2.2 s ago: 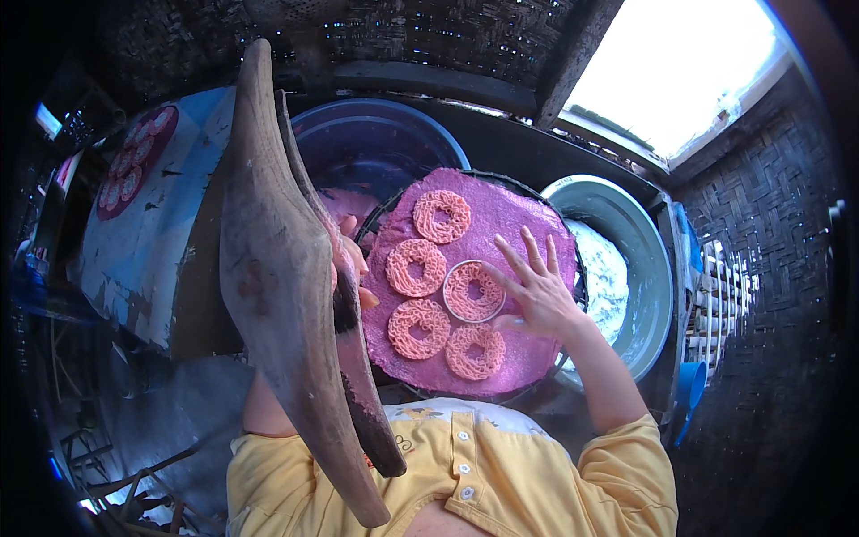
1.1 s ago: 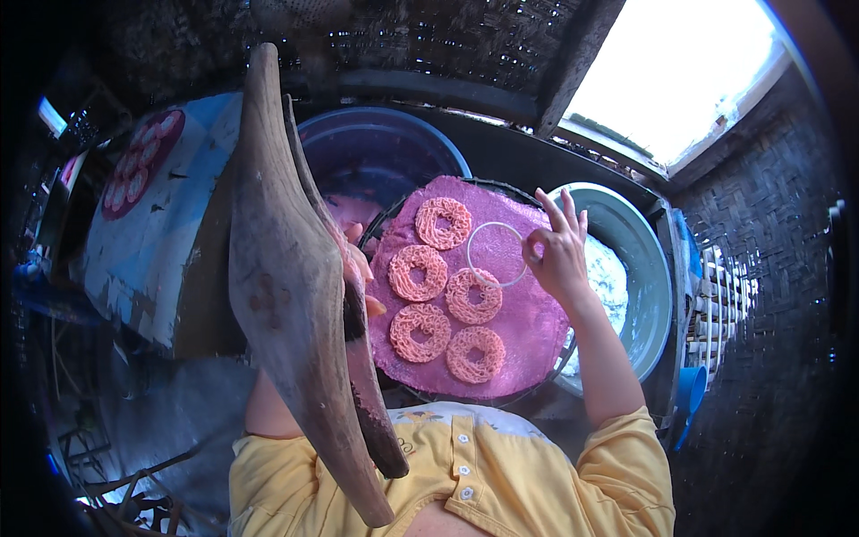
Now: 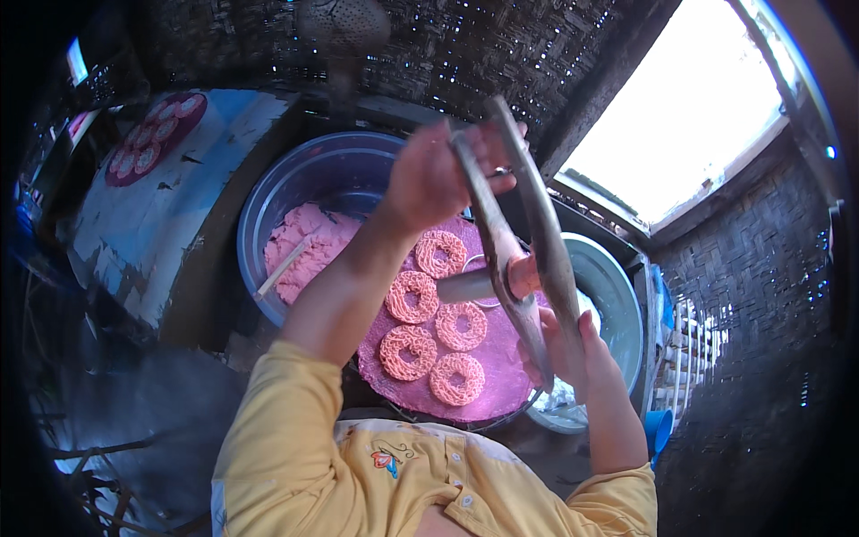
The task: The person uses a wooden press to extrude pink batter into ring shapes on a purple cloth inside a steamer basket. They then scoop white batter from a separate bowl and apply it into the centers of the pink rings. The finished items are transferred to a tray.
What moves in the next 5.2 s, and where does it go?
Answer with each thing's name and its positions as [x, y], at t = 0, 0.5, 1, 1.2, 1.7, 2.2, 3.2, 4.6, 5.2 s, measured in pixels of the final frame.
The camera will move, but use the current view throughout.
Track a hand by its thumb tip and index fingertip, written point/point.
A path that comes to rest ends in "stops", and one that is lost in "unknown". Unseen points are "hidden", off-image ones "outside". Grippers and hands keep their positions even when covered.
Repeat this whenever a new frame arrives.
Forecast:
wooden press handle with plunger: [550, 255] [553, 255] [530, 239] [540, 254] [516, 225] [352, 265] [163, 321] [171, 193] [166, 184]
wooden press handle with metal barrel: [505, 271] [525, 268] [511, 251] [521, 265] [497, 240] [404, 275] [206, 351] [99, 230] [95, 204]
metal ring mold: [486, 281] [486, 281] [486, 281] [486, 281] [486, 281] [478, 279] [505, 366] [507, 379] [507, 379]
flat wooden spatula: [283, 267] [283, 267] [283, 267] [283, 267] [283, 267] [283, 267] [283, 267] [283, 267] [346, 242]
left hand: [440, 124]/[504, 117] [448, 133]/[496, 127] [428, 120]/[472, 116] [437, 138]/[479, 137] [409, 113]/[464, 116] [357, 277]/[377, 249] [206, 314]/[206, 300] [106, 238]/[119, 194] [106, 199]/[115, 180]
right hand: [586, 312]/[525, 327] [587, 279]/[563, 304] [562, 264]/[548, 283] [571, 278]/[560, 299] [547, 270]/[528, 278] [510, 276]/[516, 277] [537, 367]/[541, 371] [256, 181]/[329, 145] [359, 272]/[364, 255]

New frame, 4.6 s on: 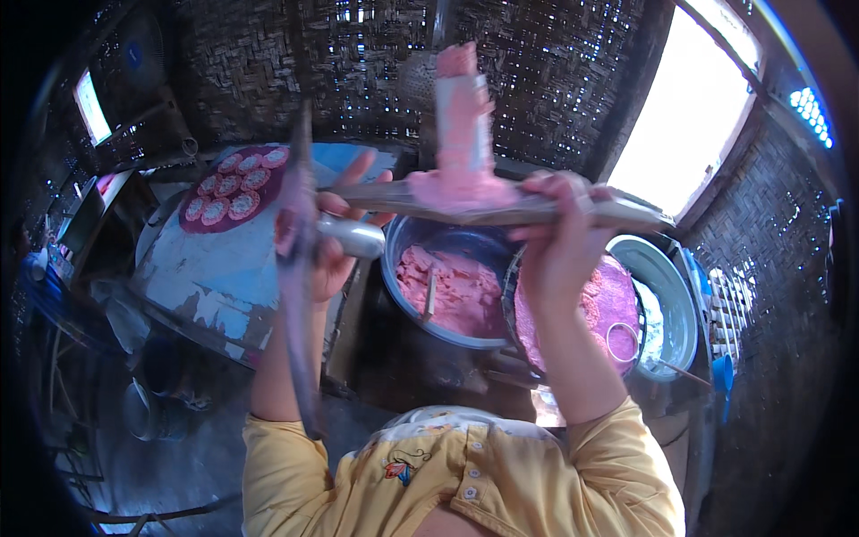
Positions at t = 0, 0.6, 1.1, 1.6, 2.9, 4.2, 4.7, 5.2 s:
wooden press handle with plunger: [463, 199] [360, 209] [356, 221] [338, 251] hidden [397, 338] [453, 306] [444, 300]
wooden press handle with metal barrel: [298, 242] [240, 228] [231, 230] [240, 228] [411, 273] [383, 257] [421, 221] [417, 216]
flat wooden spatula: [431, 291] [463, 272] [456, 266] [449, 260] [454, 259] [487, 236] [479, 234] [487, 217]
left hand: [320, 248]/[329, 207] [261, 223]/[267, 205] [244, 236]/[252, 218] [261, 239]/[275, 221] [413, 283]/[408, 248] [402, 251]/[397, 213] [429, 215]/[422, 186] [415, 201]/[420, 181]
right hand: [562, 192]/[576, 177] [479, 295]/[477, 281] [451, 299]/[451, 307] [469, 275]/[459, 281] [519, 264]/[497, 239] [562, 243]/[556, 219] [506, 269]/[505, 246] [521, 241]/[529, 221]

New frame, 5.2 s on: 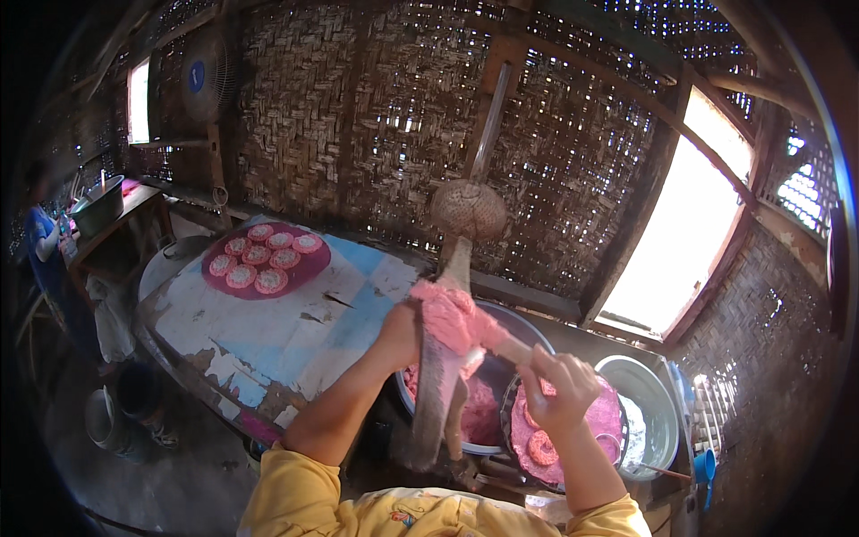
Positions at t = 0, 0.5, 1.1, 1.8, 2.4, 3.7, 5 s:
wooden press handle with plunger: [456, 409] [452, 405] [442, 398] [648, 416] [653, 420] [657, 414] [644, 396]
wooden press handle with metal barrel: [443, 336] [438, 334] [322, 298] [546, 416] [598, 444] [635, 433] [624, 403]
flat wooden spatula: [505, 345] [502, 346] hidden hidden [491, 412] stops
left hand: [443, 323]/[449, 306] [441, 326]/[437, 305] [358, 339]/[369, 313] [558, 435]/[555, 414] [605, 464]/[608, 435] [585, 354]/[606, 358] [614, 389]/[618, 377]
right hand: [530, 367]/[540, 352] [520, 365]/[531, 351] [514, 394]/[462, 396] [615, 454]/[664, 376] [631, 471]/[668, 422] [688, 438]/[647, 452] [665, 440]/[641, 436]

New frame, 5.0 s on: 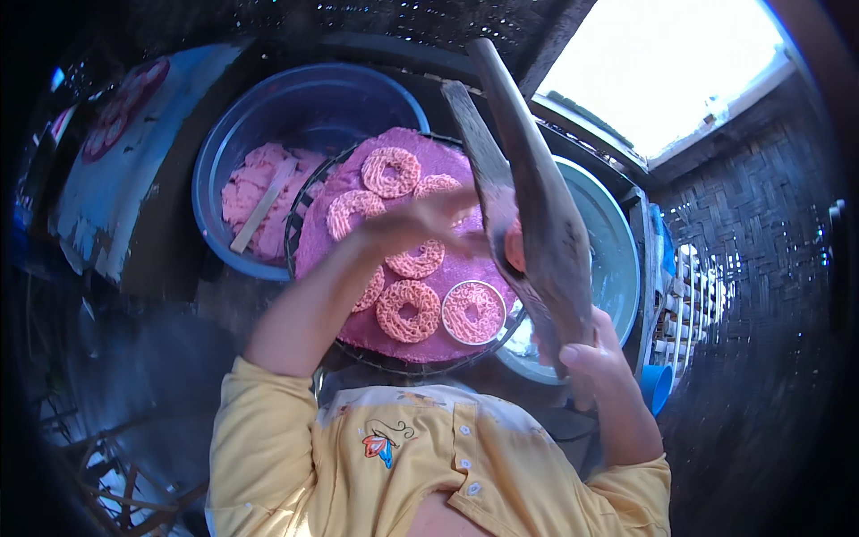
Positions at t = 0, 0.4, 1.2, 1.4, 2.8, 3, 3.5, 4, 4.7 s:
wooden press handle with plunger: [553, 235] [323, 227] [236, 256] [232, 261] [197, 285] [205, 283] [223, 288] [232, 292] [236, 290]
wooden press handle with metal barrel: [503, 235] [377, 327] [303, 260] [298, 264] [261, 286] [268, 283] [284, 282] [297, 284] [299, 283]
metal ring mold: [474, 313] [474, 313] [490, 246] [479, 248] [422, 273] stops
steamer basket with purple cloth: [407, 250] [407, 250] [407, 250] [407, 250] [424, 230] stops
left hand: [475, 199]/[511, 179] [377, 234]/[370, 188] [326, 210]/[334, 162] [323, 233]/[335, 188] [302, 290]/[323, 252] [302, 295]/[324, 255] [308, 302]/[330, 265] [317, 302]/[332, 268] [324, 304]/[326, 278]
right hand: [561, 357]/[534, 314] [512, 307]/[516, 302] [524, 247]/[528, 251] [515, 244]/[519, 245] [506, 316]/[503, 302] [501, 334]/[502, 311] [503, 331]/[507, 304] [488, 337]/[513, 316] [488, 338]/[514, 310]

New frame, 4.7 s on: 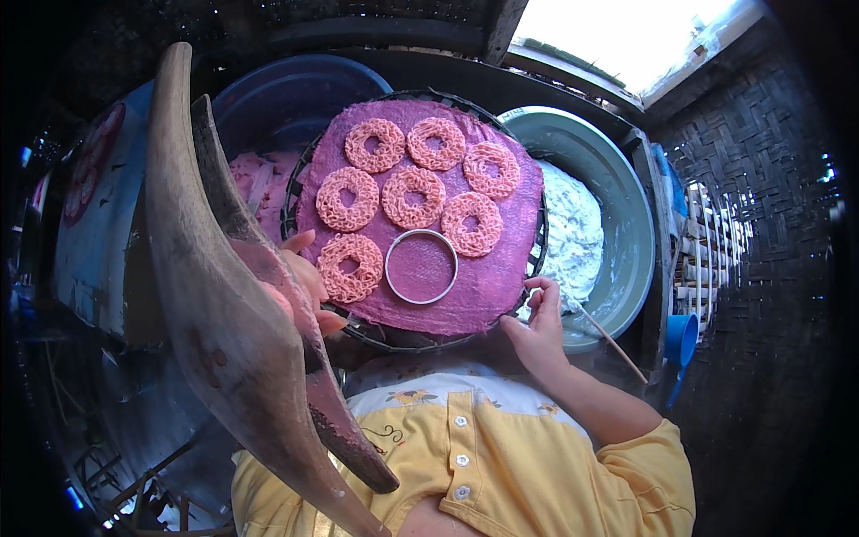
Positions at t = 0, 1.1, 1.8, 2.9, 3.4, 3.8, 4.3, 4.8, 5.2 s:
wooden press handle with plunger: [231, 329] [244, 335] [408, 219] [445, 196] [441, 249] [392, 157] [191, 318] [177, 350] [167, 352]
wooden press handle with metal barrel: [293, 306] [297, 300] [351, 249] [412, 223] [413, 260] [339, 294] [255, 335] [219, 349] [211, 350]
metal ring mold: [421, 266] [423, 267] hidden [418, 269] [418, 269] [418, 269] [422, 262] [426, 263] [470, 265]
left hand: [323, 320]/[318, 297] [316, 333]/[314, 295] [370, 256]/[350, 216] [259, 100]/[314, 61] [261, 139]/[316, 113] [375, 178]/[369, 131] [227, 288]/[215, 259] [208, 304]/[197, 284] [215, 308]/[194, 295]
right hand: [504, 318]/[527, 285] [457, 315]/[439, 292] [488, 350]/[422, 333] [525, 246]/[521, 275] [523, 295]/[530, 319] [464, 249]/[448, 247] [458, 252]/[471, 252] [466, 249]/[476, 254] [506, 260]/[515, 264]

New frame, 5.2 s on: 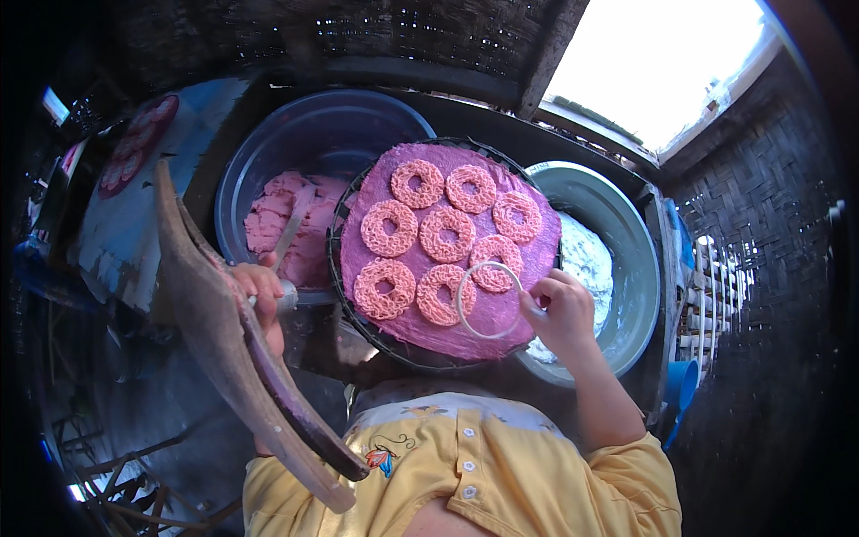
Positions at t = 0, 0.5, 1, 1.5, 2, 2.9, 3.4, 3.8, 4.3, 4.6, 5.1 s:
wooden press handle with plunger: [208, 329] [207, 342] [555, 151] [337, 251] [138, 174] [136, 178] [127, 215] [140, 258] [162, 308] hidden hidden
wooden press handle with metal barrel: [252, 336] [252, 344] [492, 162] [292, 256] [77, 223] [78, 220] [75, 214] [167, 217] [181, 248] [201, 236] [188, 219]
metal ring mold: [490, 299] [496, 321] stops
flat wooden spatula: [293, 226] [293, 226] [293, 226] [293, 226] [293, 226] [320, 227] [298, 204] [276, 220] [162, 227] [177, 233] [187, 215]
left hand: [266, 298]/[244, 284] [270, 311]/[248, 294] [473, 227]/[457, 202] [264, 295]/[253, 255] [82, 215]/[94, 183] [88, 212]/[89, 200] [80, 221]/[96, 198] [171, 237]/[174, 196] [183, 260]/[195, 214] [199, 237]/[210, 207] [193, 230]/[194, 187]
right hand: [523, 297]/[531, 301] [528, 315]/[538, 320] [510, 188]/[569, 65] [343, 265]/[377, 27] [195, 169]/[214, 149] [313, 236]/[329, 237] [309, 224]/[317, 229] [298, 252]/[301, 271] [196, 229]/[180, 186] [226, 265]/[207, 218] [198, 222]/[245, 203]

